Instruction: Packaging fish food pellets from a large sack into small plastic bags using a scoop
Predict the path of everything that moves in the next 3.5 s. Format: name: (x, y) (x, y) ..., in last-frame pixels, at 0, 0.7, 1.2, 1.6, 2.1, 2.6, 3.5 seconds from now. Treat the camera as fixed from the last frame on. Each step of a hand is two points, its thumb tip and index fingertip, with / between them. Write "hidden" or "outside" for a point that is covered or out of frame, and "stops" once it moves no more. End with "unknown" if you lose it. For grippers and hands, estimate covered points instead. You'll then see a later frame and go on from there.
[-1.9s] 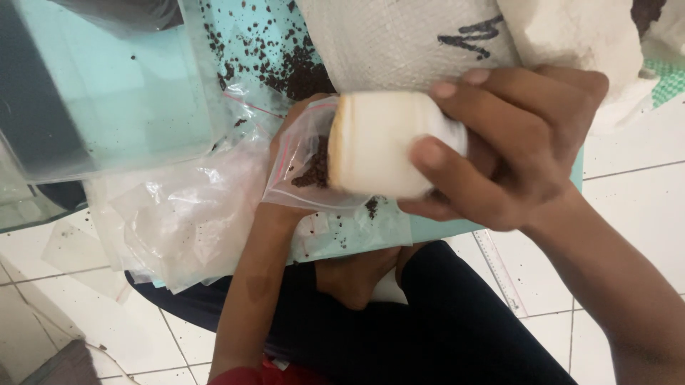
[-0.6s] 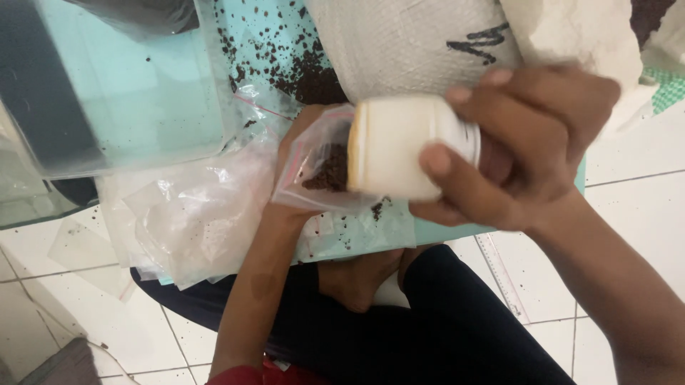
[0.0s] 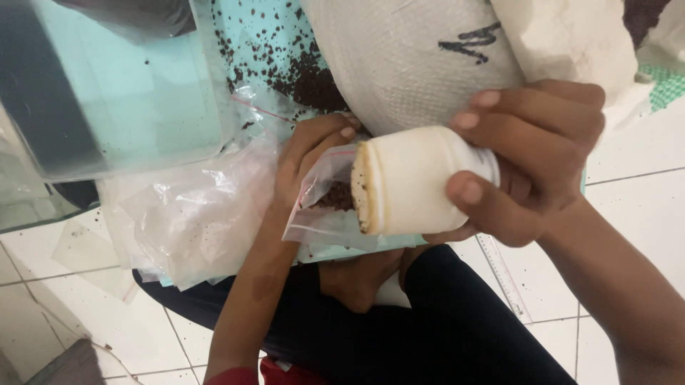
white bottle scoop with brown cap: (426, 180) outside outside stops
clear zip bag with pellets: (329, 197) (353, 191) (368, 218) (391, 210) (396, 205) (383, 218) (333, 210)
left hand: (342, 153)/(348, 127) (347, 162)/(333, 140) (335, 228)/(328, 186) (376, 239)/(343, 198) (394, 227)/(374, 188) (425, 299)/(370, 263) (259, 207)/(258, 234)
right hand: (441, 185)/(450, 164) outside (660, 36)/outside (470, 252)/(511, 197) (416, 257)/(447, 202) (440, 228)/(421, 217) (393, 199)/(396, 160)

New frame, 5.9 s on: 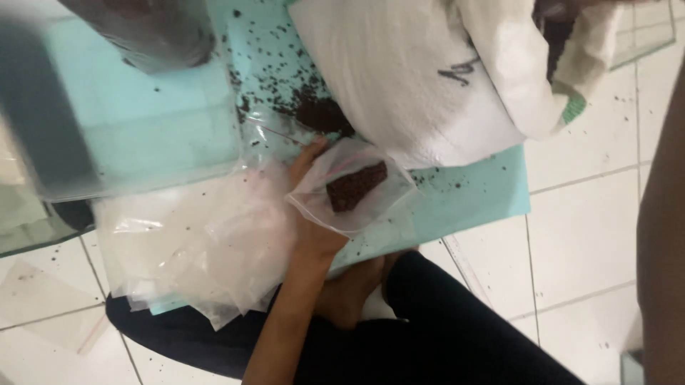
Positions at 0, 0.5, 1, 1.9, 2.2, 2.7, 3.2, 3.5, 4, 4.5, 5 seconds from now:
white bottle scoop with brown cap: hidden hidden outside (432, 182) (445, 179) (428, 181) stops
clear zip bag with pellets: (353, 187) (350, 194) (350, 196) (353, 202) (357, 200) (351, 198) stops
left hand: (387, 190)/(348, 150) (388, 192)/(336, 155) (384, 194)/(348, 160) (374, 195)/(343, 163) (372, 192)/(363, 162) (364, 182)/(363, 173) (318, 206)/(310, 156) (321, 206)/(310, 157) (319, 201)/(311, 154) (322, 195)/(312, 150) (345, 187)/(309, 150)

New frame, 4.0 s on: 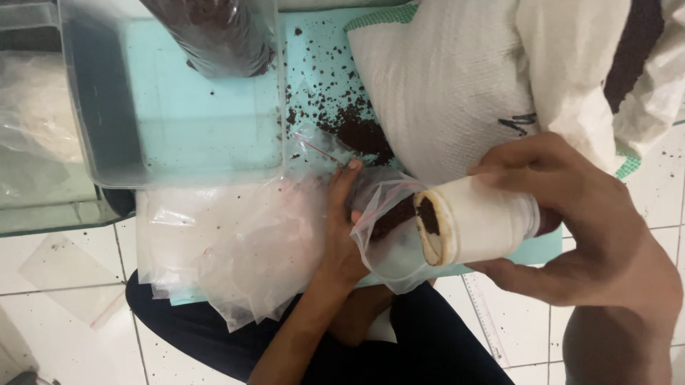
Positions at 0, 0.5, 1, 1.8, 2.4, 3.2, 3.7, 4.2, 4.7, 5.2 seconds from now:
left hand: (358, 217)/(355, 169) (362, 211)/(356, 165) (384, 205)/(353, 164) (367, 211)/(352, 165) (364, 209)/(351, 165) (365, 210)/(350, 164) (364, 207)/(352, 164) stops
right hand: (474, 262)/(486, 182) (465, 266)/(486, 168) (466, 267)/(484, 186) (467, 269)/(469, 202) (464, 271)/(467, 205) (468, 269)/(478, 193) (475, 269)/(488, 181) (475, 269)/(481, 186) (473, 270)/(485, 183) (471, 270)/(485, 179)

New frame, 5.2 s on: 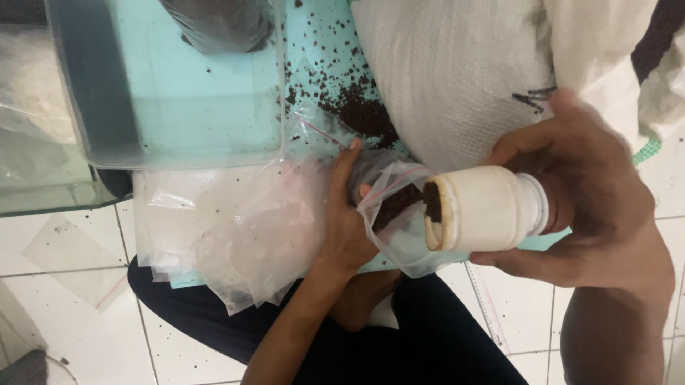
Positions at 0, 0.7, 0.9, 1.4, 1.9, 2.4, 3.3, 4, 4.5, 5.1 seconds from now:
white bottle scoop with brown cap: (492, 207) (494, 207) (493, 207) (490, 206) (493, 203) (494, 203) (496, 202) (491, 209) (496, 208) (503, 198)
left hand: (367, 188)/(355, 145) (367, 189)/(354, 144) (367, 189)/(353, 144) (367, 188)/(354, 146) (367, 186)/(355, 145) (368, 187)/(354, 145) (370, 187)/(354, 146) (363, 187)/(356, 145) (399, 221)/(380, 138) (386, 213)/(387, 131)
right hand: (477, 257)/(495, 161) (475, 259)/(498, 161) (479, 255)/(507, 147) (478, 257)/(489, 165) (479, 256)/(495, 169) (476, 259)/(496, 170) (478, 257)/(492, 164) (482, 262)/(502, 156) (492, 264)/(503, 157) (495, 255)/(505, 161)

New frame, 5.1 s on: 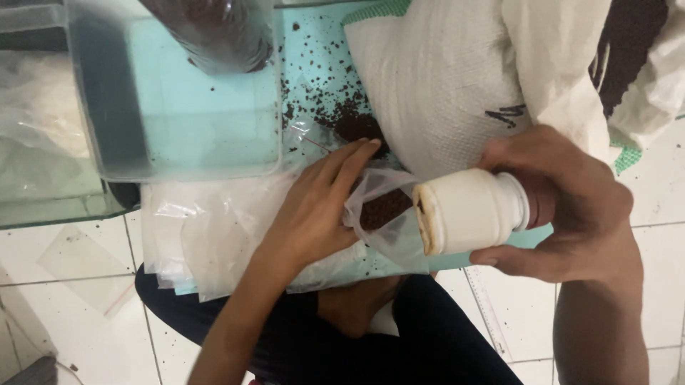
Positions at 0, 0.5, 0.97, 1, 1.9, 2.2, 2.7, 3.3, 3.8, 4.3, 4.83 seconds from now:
left hand: (379, 223)/(376, 145) (388, 215)/(354, 158) stops
right hand: (473, 262)/(480, 175) (463, 250)/(478, 171) (468, 254)/(479, 169) (470, 253)/(485, 163) (469, 250)/(492, 168) (469, 252)/(491, 160) (470, 251)/(489, 160) (473, 248)/(497, 158) (471, 249)/(496, 155) (474, 252)/(506, 141) (473, 246)/(503, 148)

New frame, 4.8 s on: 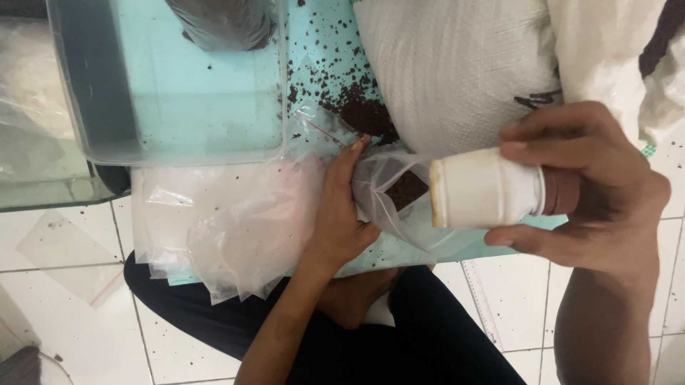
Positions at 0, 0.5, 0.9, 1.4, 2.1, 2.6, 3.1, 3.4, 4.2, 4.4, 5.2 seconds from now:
white bottle scoop with brown cap: (499, 187) (500, 186) (502, 187) (502, 191) (513, 193) (510, 190) (507, 194) (511, 190) (513, 191) stops
right hand: (493, 239)/(529, 136) (495, 240)/(530, 134) (489, 240)/(533, 127) (496, 241)/(524, 142) (506, 245)/(539, 126) (503, 243)/(553, 114) (506, 239)/(529, 141) (507, 240)/(550, 118) (510, 232)/(523, 148) (514, 230)/(522, 147) (518, 226)/(530, 140)

